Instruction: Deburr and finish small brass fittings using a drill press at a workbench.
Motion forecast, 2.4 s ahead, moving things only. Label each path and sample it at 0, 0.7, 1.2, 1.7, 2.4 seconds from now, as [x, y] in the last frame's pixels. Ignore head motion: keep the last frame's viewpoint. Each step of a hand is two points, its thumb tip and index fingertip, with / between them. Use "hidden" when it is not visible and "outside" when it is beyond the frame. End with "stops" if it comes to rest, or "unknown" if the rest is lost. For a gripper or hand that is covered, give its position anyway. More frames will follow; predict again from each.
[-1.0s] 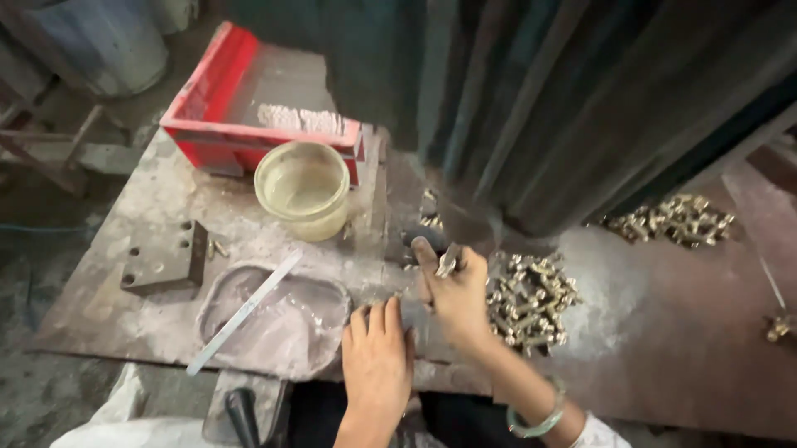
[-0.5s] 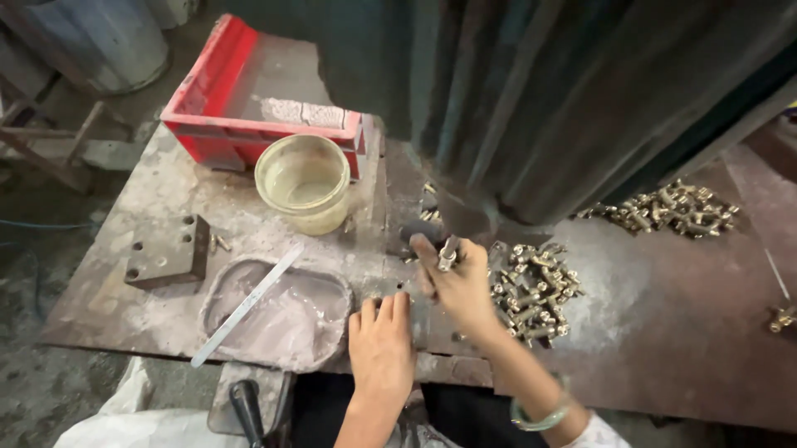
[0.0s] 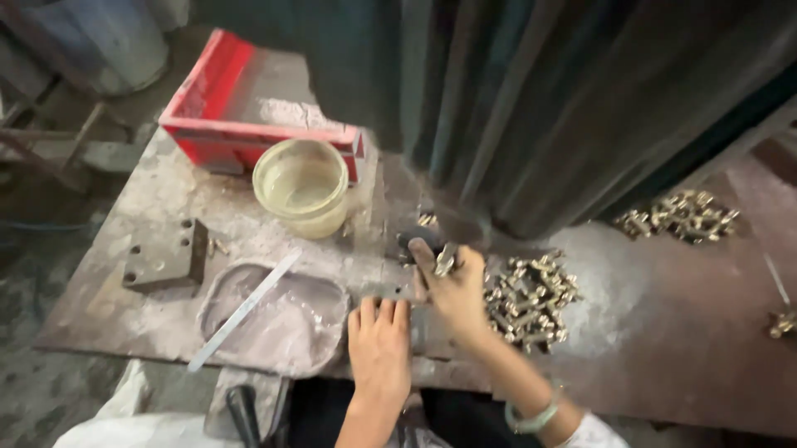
dark-headed hand tool: [425, 246] [432, 246] [433, 264] [439, 362] [445, 397]
small brass T fitting: hidden [399, 333] [399, 320] [399, 306] [399, 306]
left hand: [402, 329]/[403, 305] [394, 344]/[385, 318] [415, 309]/[423, 285] [382, 391]/[384, 381] [457, 384]/[443, 362]
right hand: [418, 247]/[428, 282] [421, 247]/[429, 282] [424, 276]/[419, 268] [466, 377]/[457, 371] [445, 408]/[442, 384]

